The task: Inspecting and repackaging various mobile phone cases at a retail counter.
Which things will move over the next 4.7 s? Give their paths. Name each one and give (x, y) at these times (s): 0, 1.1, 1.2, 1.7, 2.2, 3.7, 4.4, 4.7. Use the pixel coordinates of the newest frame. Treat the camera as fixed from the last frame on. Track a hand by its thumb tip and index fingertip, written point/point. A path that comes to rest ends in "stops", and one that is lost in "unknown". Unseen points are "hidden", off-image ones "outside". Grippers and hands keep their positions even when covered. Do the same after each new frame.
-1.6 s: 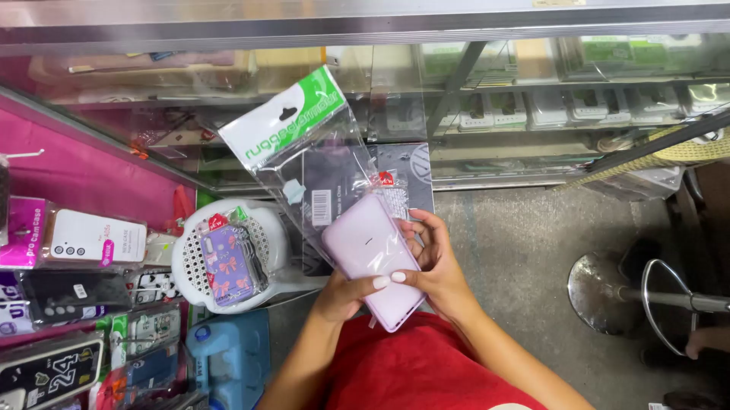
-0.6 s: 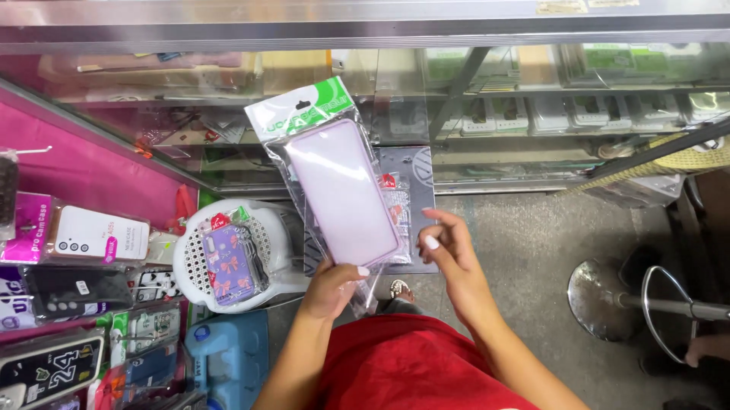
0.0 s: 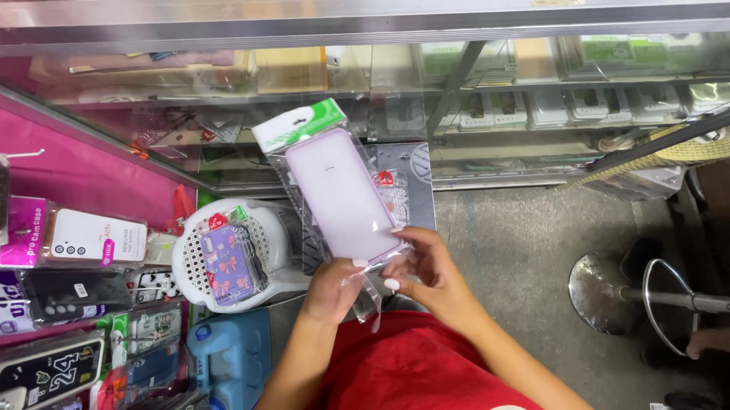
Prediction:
lilac astronaut phone case: (341, 197) (353, 203) (366, 205) (405, 190) (406, 190) (398, 196) (387, 212) (395, 208)
clear sleeve with green header: (335, 194) (349, 198) (362, 202) (403, 195) (404, 195) (397, 178) (383, 191) (398, 195)
left hand: (358, 265)/(372, 250) (343, 276)/(350, 271) (364, 271)/(379, 243) (374, 277)/(352, 220) (363, 262)/(359, 253) (368, 251)/(360, 224) (366, 256)/(373, 249) (381, 253)/(369, 239)
right hand: (392, 286)/(398, 235) (413, 261)/(414, 223) (406, 276)/(396, 262) (432, 234)/(418, 227) (424, 237)/(411, 230) (418, 246)/(422, 215) (421, 242)/(405, 230) (406, 243)/(396, 219)

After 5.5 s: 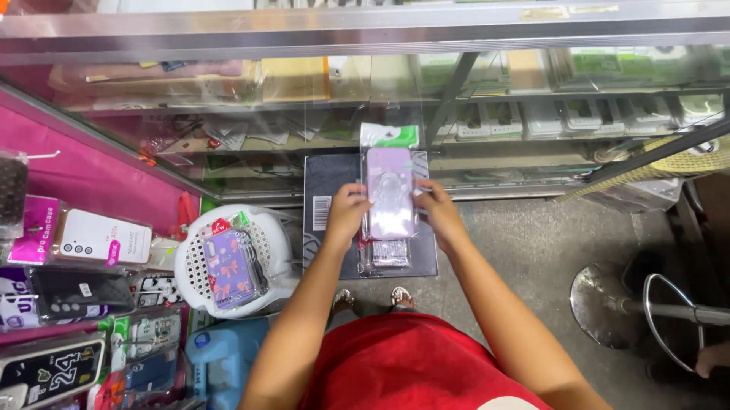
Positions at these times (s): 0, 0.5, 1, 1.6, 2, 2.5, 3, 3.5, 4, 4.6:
lilac astronaut phone case: (390, 194) (391, 232) stops
clear sleeve with green header: (390, 182) (392, 223) stops
purple phone case with pink bows: (229, 269) (229, 269) (229, 269) (229, 269) (233, 275) (259, 241) (362, 228) (350, 225) (351, 229) (317, 227)
clear sleeve with red NEW tag: (227, 261) (227, 261) (227, 261) (227, 261) (230, 267) (250, 229) (359, 215) (344, 209) (344, 213) (305, 215)
white foam insert sheet: hidden hidden hidden hidden hidden hidden hidden (349, 229) (350, 231) (319, 228)
left hand: (373, 203)/(367, 189) (369, 220)/(352, 223) (344, 223)/(339, 220) (228, 284)/(203, 291) (242, 289)/(227, 282) (255, 257)/(254, 243) (349, 251)/(346, 236) (313, 236)/(342, 212) (312, 239)/(363, 210) (299, 246)/(317, 219)
right hand: (417, 196)/(414, 183) (407, 225)/(409, 223) (401, 223)/(417, 212) (267, 260)/(268, 255) (257, 273)/(266, 262) (306, 247)/(299, 234) (395, 254)/(390, 239) (406, 272)/(408, 231) (405, 275)/(411, 259) (395, 288)/(391, 282)

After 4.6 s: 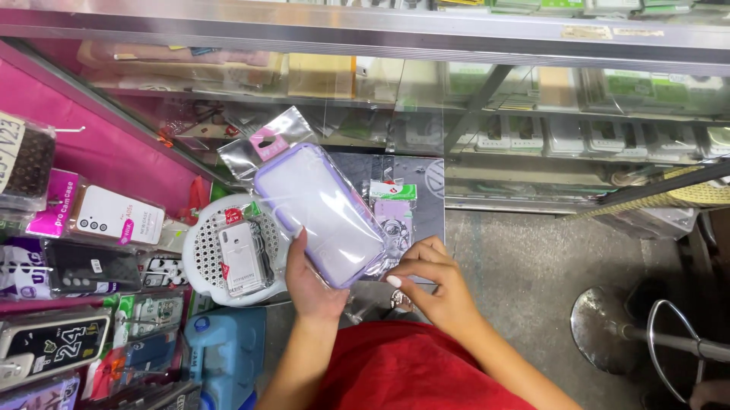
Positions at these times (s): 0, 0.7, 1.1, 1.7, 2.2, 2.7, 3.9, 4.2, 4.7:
purple phone case with pink bows: (321, 215) (325, 234) (334, 264) (378, 245) (421, 210) (396, 221) (414, 218) (422, 211) (403, 223)
clear sleeve with red NEW tag: (310, 202) (307, 222) (233, 198) (150, 193) (328, 247) (339, 216) stops
white foam insert sheet: (322, 218) (328, 237) (335, 266) (375, 246) (419, 213) (396, 224) (427, 265) (384, 268) (346, 244)
left hand: (300, 234)/(320, 209) (336, 265)/(339, 199) (241, 235)/(255, 175) (153, 208)/(159, 195) (318, 250)/(302, 225) (364, 203)/(361, 174) (397, 277)/(426, 273) (360, 247)/(361, 220) (326, 210)/(316, 185)
right hand: (393, 285)/(389, 279) (393, 268)/(388, 266) (396, 273)/(381, 258) (405, 268)/(398, 254) (430, 256)/(435, 216) (411, 266)/(412, 227) (445, 241)/(423, 229) (451, 231)/(429, 221) (439, 237)/(413, 226)

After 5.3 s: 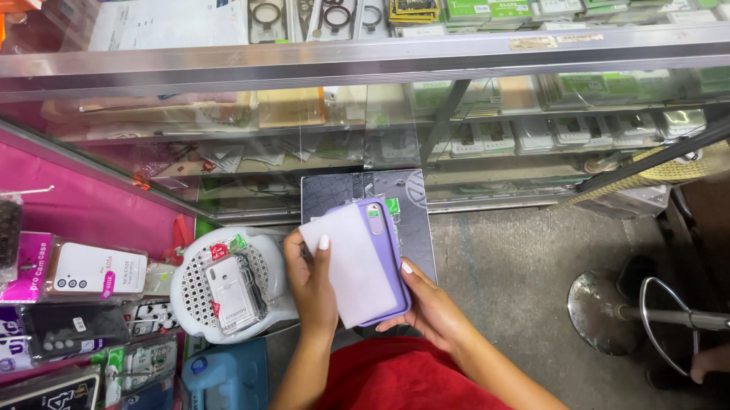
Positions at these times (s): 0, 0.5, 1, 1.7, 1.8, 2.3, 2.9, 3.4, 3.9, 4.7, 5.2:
purple phone case with pink bows: (371, 260) (362, 266) (410, 272) (410, 284) (407, 286) (376, 300) (407, 275) (414, 281) (403, 271) (413, 283) (412, 298)
left hand: (322, 242)/(314, 231) (329, 244)/(331, 226) (381, 283)/(381, 260) (377, 291)/(384, 271) (372, 292)/(381, 271) (358, 299)/(358, 290) (349, 290)/(342, 276) (358, 308)/(359, 289) (343, 284)/(338, 265) (379, 287)/(381, 266) (389, 307)/(392, 286)
right hand: (407, 264)/(381, 257) (380, 289)/(373, 264) (426, 277)/(425, 268) (429, 293)/(418, 274) (434, 293)/(417, 272) (409, 292)/(404, 277) (453, 266)/(456, 255) (450, 263)/(450, 250) (453, 269)/(457, 257) (429, 294)/(429, 276) (423, 304)/(428, 286)

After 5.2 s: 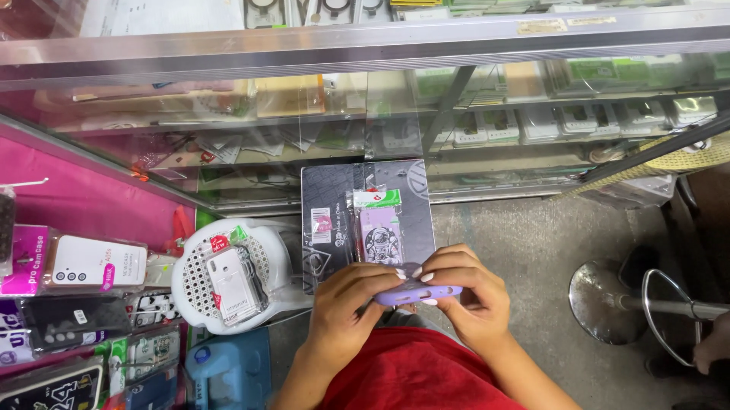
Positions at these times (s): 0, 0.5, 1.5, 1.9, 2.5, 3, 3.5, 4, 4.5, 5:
purple phone case with pink bows: (415, 290) (417, 298) (409, 286) (409, 280) (411, 280) (420, 275) (409, 289) (382, 266) (406, 282) (407, 286)
left hand: (392, 299)/(395, 279) (392, 315)/(401, 300) (395, 316)/(396, 291) (352, 299)/(349, 287) (366, 309)/(360, 295) (372, 283)/(367, 266) (384, 295)/(388, 275) (377, 268)/(364, 255) (375, 268)/(363, 237) (374, 271)/(374, 244)
right hand: (427, 297)/(432, 279) (409, 294)/(411, 273) (422, 285)/(422, 269) (452, 271)/(464, 249) (454, 259)/(460, 249) (445, 282)/(455, 267) (419, 293)/(427, 271) (410, 288)/(419, 248) (443, 251)/(413, 248) (443, 252)/(404, 254)

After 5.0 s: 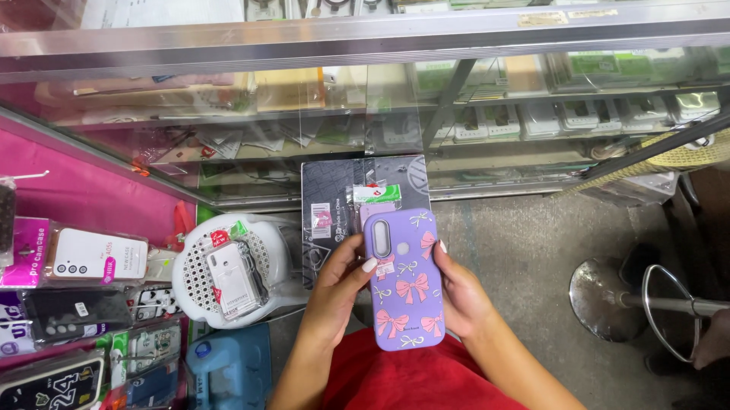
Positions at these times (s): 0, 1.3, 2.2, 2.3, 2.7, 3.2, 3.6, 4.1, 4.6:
purple phone case with pink bows: (405, 279) (375, 248) (405, 250) (406, 247) (398, 250) (399, 250) (385, 263) (386, 272) (384, 274)
clear sleeve with red NEW tag: (323, 239) (323, 239) (328, 257) (330, 256) (324, 267) (315, 250) (285, 200) (263, 199) (250, 197)
white foam insert sheet: hidden hidden (404, 250) (405, 247) (397, 250) (398, 250) (384, 263) (385, 272) (383, 274)
left hand: (372, 264)/(372, 238) (347, 271)/(350, 227) (320, 251)/(308, 239) (322, 269)/(296, 254) (334, 291)/(303, 281) (324, 277)/(321, 258) (335, 267)/(307, 221) (330, 260)/(287, 216) (335, 263)/(283, 214)
right hand: (441, 246)/(402, 247) (419, 264)/(395, 246) (411, 257)/(406, 249) (412, 257)/(406, 249) (405, 260)/(400, 251) (406, 260)/(399, 247) (397, 272)/(391, 240) (400, 281)/(384, 252) (400, 282)/(383, 252)

